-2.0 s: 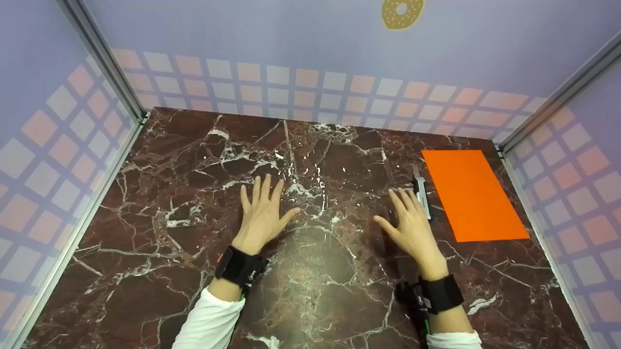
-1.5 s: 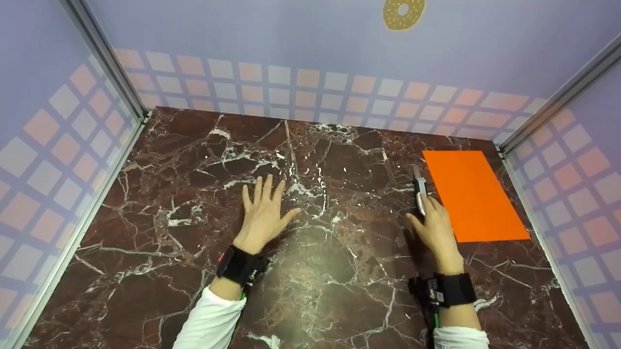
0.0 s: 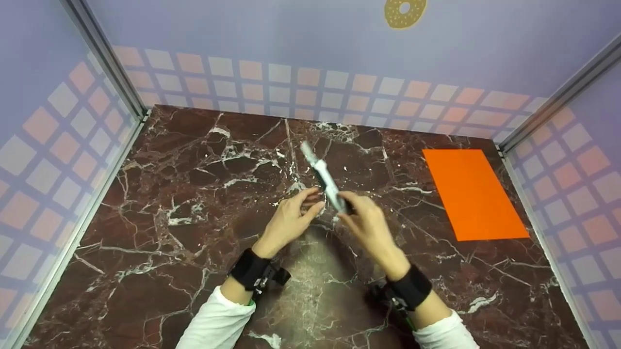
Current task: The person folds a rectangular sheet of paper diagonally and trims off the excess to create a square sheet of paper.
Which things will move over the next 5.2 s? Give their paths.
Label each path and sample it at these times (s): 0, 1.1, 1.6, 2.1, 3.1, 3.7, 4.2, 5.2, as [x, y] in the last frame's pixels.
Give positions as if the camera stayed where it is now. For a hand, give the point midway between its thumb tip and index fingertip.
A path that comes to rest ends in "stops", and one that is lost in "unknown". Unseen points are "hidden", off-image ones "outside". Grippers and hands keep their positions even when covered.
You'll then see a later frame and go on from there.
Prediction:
white and black utility knife: [324, 178] [266, 173] [245, 186] [237, 180] [231, 178] stops
orange sheet of paper: [474, 194] [474, 194] [474, 193] [453, 191] [376, 184] [353, 186] [339, 187] [330, 189]
left hand: [317, 193] [261, 176] [236, 182] [229, 178] [223, 173] [293, 185] [328, 212] [326, 212]
right hand: [336, 200] [410, 196] [454, 210] [437, 214] [379, 214] [360, 216] [348, 219] [344, 222]

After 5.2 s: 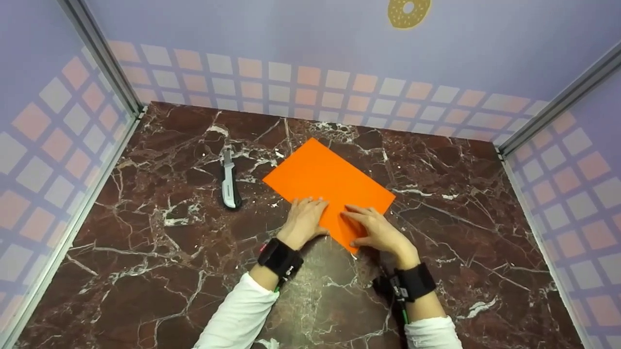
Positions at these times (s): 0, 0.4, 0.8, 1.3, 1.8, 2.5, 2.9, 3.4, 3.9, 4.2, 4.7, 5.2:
orange sheet of paper: [330, 191] [328, 193] [328, 193] [323, 191] [318, 210] [317, 211] [314, 208] stops
left hand: [325, 214] [318, 210] [324, 213] [326, 220] [339, 230] [340, 206] [334, 226] [319, 232] [318, 231] [317, 226] [313, 218] [307, 214]
right hand: [343, 224] [342, 222] [342, 223] [365, 221] [375, 218] [368, 212] [370, 219] [374, 216] [379, 214] [379, 217] [378, 215] [352, 211]

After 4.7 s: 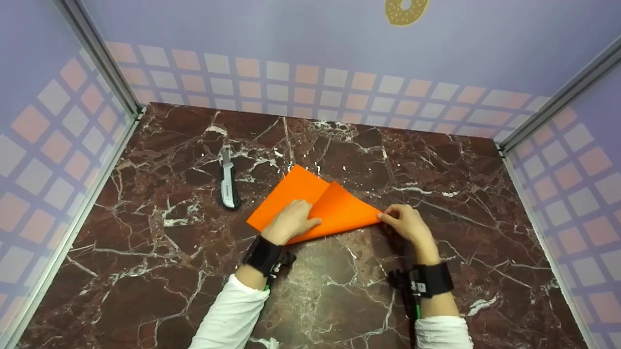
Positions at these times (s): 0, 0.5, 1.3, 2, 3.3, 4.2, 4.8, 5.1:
orange sheet of paper: [312, 206] [312, 206] [313, 205] [313, 204] [313, 203] [313, 203] [308, 183] [315, 188]
left hand: [313, 217] [307, 213] [318, 217] [315, 218] [314, 207] [315, 210] [351, 196] [342, 204]
right hand: [378, 214] [351, 210] [328, 230] [326, 232] [347, 216] [378, 210] [378, 200] [377, 205]

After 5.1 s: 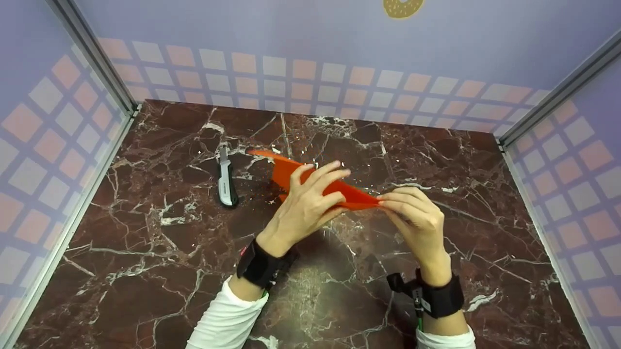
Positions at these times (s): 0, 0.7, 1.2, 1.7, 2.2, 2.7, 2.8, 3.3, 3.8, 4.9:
orange sheet of paper: [313, 185] [316, 201] [313, 203] [315, 203] [313, 211] [312, 212] stops
left hand: [341, 201] [327, 191] [316, 191] [316, 191] [317, 192] [320, 186] stops
right hand: [376, 201] [390, 194] [387, 197] [389, 198] [394, 192] [396, 184] [397, 184] [397, 180] [398, 180] [405, 179]

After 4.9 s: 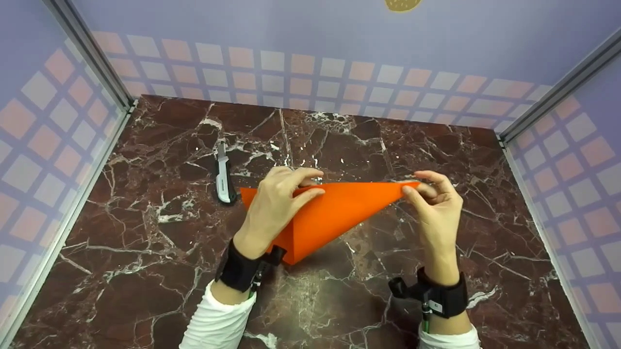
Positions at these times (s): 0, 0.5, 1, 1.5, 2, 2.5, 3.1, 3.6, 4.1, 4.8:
left hand: [320, 180] [319, 182] [317, 192] [314, 189] [315, 188] [313, 187] [309, 185] stops

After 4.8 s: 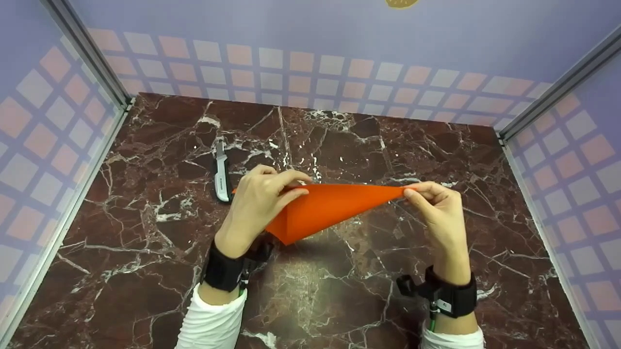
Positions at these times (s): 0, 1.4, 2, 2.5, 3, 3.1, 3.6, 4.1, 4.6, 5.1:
orange sheet of paper: [311, 207] [312, 206] [316, 208] [320, 209] [324, 206] [324, 206] [331, 203] [306, 187] [294, 191] [294, 190]
left hand: [306, 182] [305, 180] [308, 181] [312, 186] [311, 190] [310, 190] [317, 188] [356, 202] stops
right hand: [400, 185] [402, 182] [407, 177] [410, 175] [410, 174] [410, 175] [411, 180] [378, 203] [373, 209] [367, 208]

